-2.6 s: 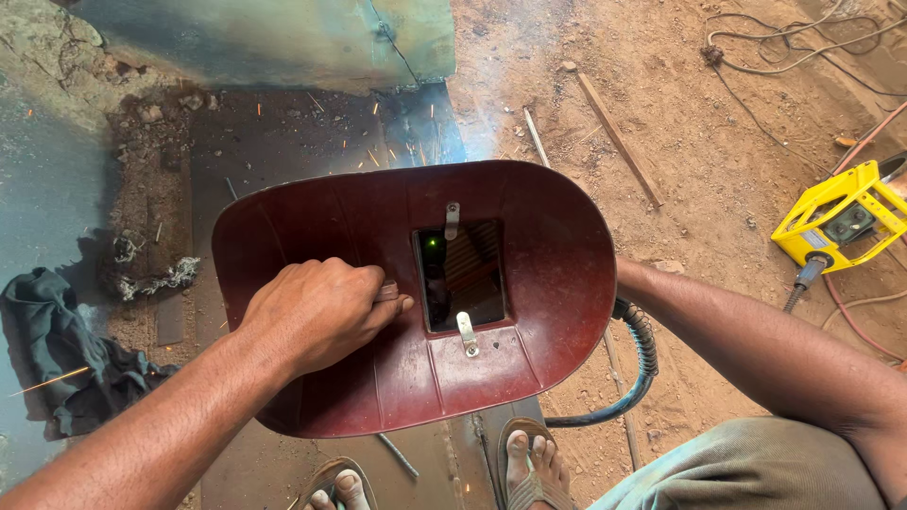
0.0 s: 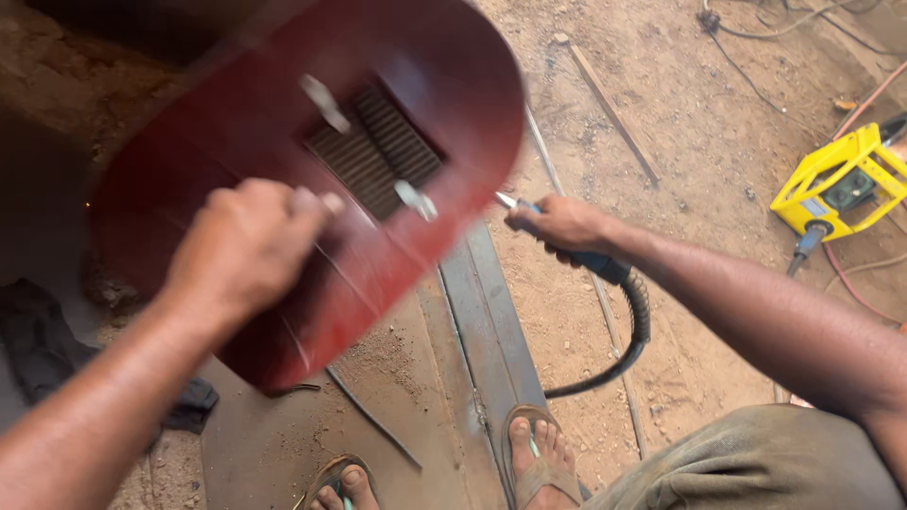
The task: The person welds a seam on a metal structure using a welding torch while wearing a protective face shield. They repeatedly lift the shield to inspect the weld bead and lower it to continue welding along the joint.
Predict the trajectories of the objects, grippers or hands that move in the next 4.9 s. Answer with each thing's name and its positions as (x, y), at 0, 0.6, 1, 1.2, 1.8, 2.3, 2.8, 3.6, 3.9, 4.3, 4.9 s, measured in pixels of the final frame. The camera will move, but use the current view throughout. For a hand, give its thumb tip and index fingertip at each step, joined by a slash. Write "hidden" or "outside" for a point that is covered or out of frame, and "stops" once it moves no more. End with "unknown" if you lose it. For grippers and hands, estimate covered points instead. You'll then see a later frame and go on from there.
dark red handheld welding shield: (312, 177) (288, 146) (260, 167) (254, 170) (397, 259) stops
left hand: (334, 207)/(305, 225) (305, 144)/(280, 211) (291, 180)/(257, 232) (287, 178)/(255, 230) (394, 265)/(347, 280) stops

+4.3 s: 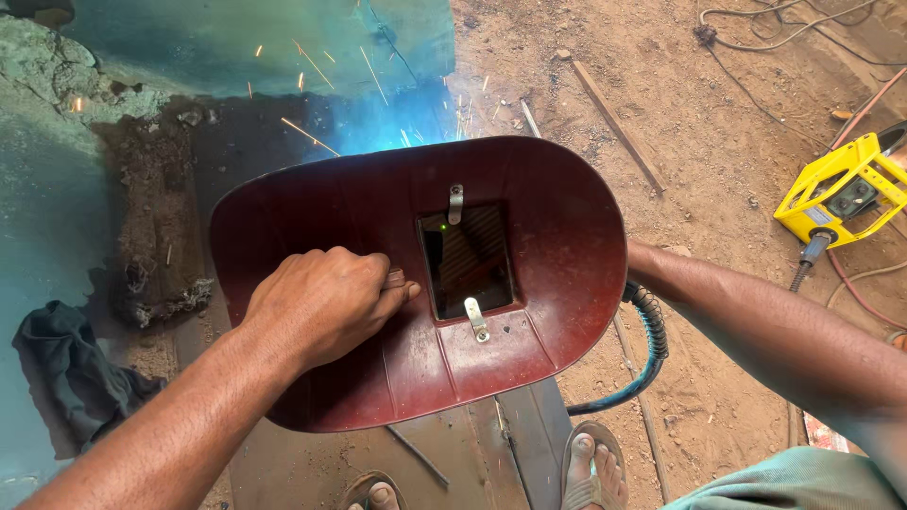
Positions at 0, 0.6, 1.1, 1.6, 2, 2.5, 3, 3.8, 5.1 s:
dark red handheld welding shield: (417, 282) (416, 280) (415, 280) (414, 280) (414, 280) (398, 263) (213, 173) (267, 196) (403, 273)
blue-handled welding torch with hose: hidden hidden hidden hidden hidden hidden (563, 247) (559, 255) (616, 284)
left hand: (412, 289)/(362, 304) (411, 287)/(364, 301) (411, 289)/(363, 307) (409, 289)/(361, 304) (411, 288)/(363, 305) (391, 272)/(354, 292) (255, 185)/(232, 246) (293, 204)/(271, 260) (404, 282)/(355, 307)

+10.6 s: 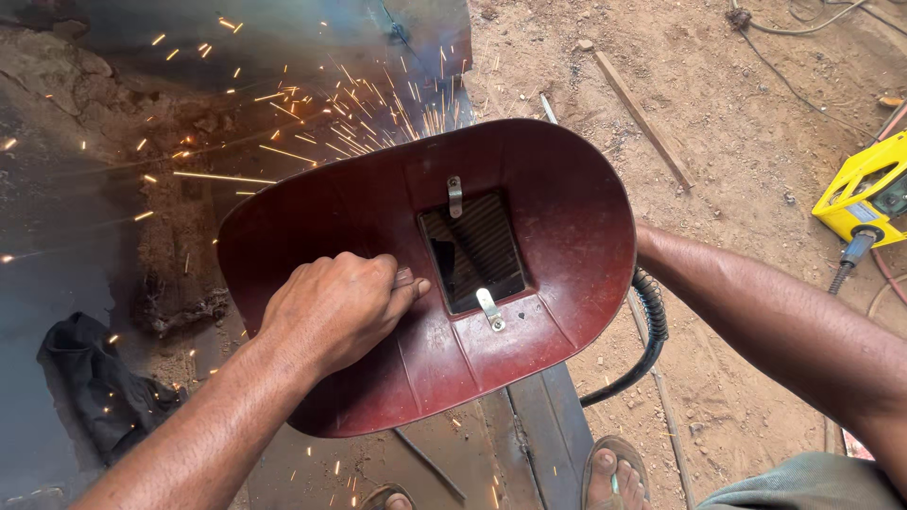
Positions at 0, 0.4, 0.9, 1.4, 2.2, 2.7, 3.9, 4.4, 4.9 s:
dark red handheld welding shield: (427, 272) (426, 269) (402, 235) (225, 149) (236, 165) (242, 163) (423, 266) stops
blue-handled welding torch with hose: (641, 280) (639, 278) (619, 258) (580, 196) (571, 230) (568, 235) (628, 282) stops
left hand: (422, 283)/(373, 305) (421, 283)/(373, 305) (398, 251)/(357, 277) (266, 170)/(246, 237) (270, 181)/(248, 247) (275, 182)/(264, 248) (419, 276)/(370, 300) stops
right hand: (538, 225)/(552, 247) (537, 223)/(550, 245) (524, 204)/(535, 225) (527, 168)/(550, 197) (521, 194)/(535, 228) (516, 198)/(539, 236) (529, 220)/(542, 247) stops

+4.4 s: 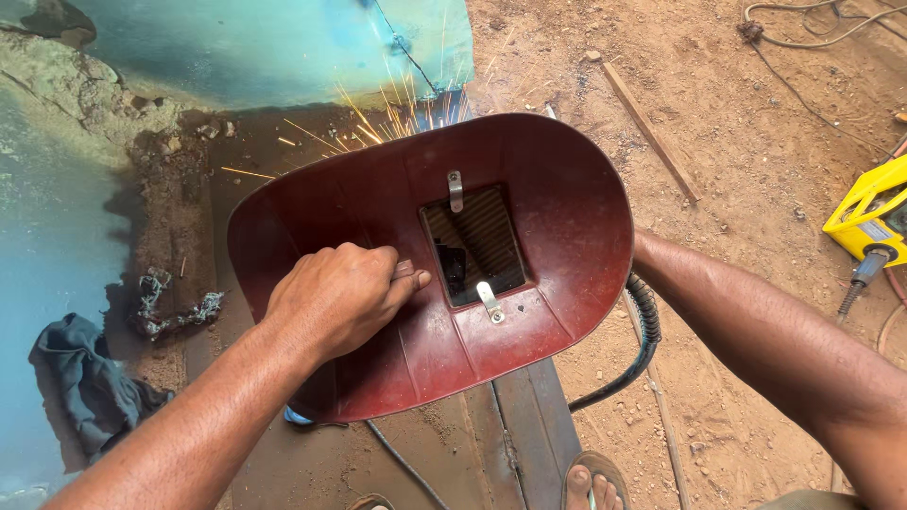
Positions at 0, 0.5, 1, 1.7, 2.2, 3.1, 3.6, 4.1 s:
dark red handheld welding shield: (429, 264) (429, 263) (430, 264) (427, 264) (427, 266) (425, 267) (401, 247) (263, 181)
blue-handled welding torch with hose: (635, 285) (635, 284) (634, 285) (632, 285) (631, 289) (629, 290) (609, 275) (570, 246)
left hand: (425, 273)/(377, 297) (425, 274)/(375, 297) (426, 274)/(378, 299) (422, 273)/(373, 297) (422, 277)/(376, 303) (419, 280)/(374, 306) (398, 256)/(361, 284) (292, 201)/(280, 258)
right hand: (535, 222)/(548, 248) (534, 223)/(546, 247) (533, 221)/(546, 245) (532, 223)/(543, 246) (531, 223)/(543, 247) (529, 223)/(539, 245) (519, 219)/(530, 240) (517, 211)/(532, 240)

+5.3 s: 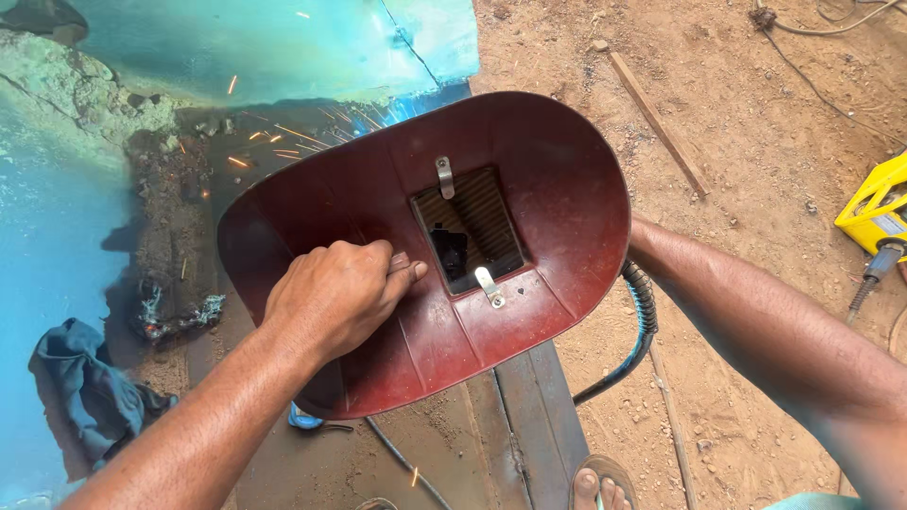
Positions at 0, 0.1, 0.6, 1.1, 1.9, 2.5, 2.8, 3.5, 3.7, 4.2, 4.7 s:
dark red handheld welding shield: (424, 252) (424, 252) (424, 252) (425, 252) (426, 252) (425, 254) (427, 255) (430, 257) (430, 258) (429, 259) (269, 151)
blue-handled welding torch with hose: (632, 272) (632, 272) (633, 272) (633, 272) (634, 272) (633, 276) (636, 276) (637, 277) (637, 276) (635, 279) (585, 176)
left hand: (420, 266)/(377, 290) (420, 266)/(378, 289) (420, 266)/(381, 285) (421, 266)/(380, 289) (420, 266)/(380, 289) (422, 269)/(380, 290) (423, 270)/(384, 294) (423, 272)/(384, 291) (423, 273)/(386, 294) (424, 274)/(384, 295) (302, 159)/(283, 216)
right hand: (532, 206)/(547, 235) (532, 206)/(547, 235) (532, 207)/(547, 234) (531, 208)/(545, 234) (532, 206)/(544, 231) (532, 206)/(543, 229) (531, 206)/(543, 228) (533, 205)/(542, 225) (531, 204)/(541, 223) (528, 206)/(538, 224) (531, 143)/(540, 156)

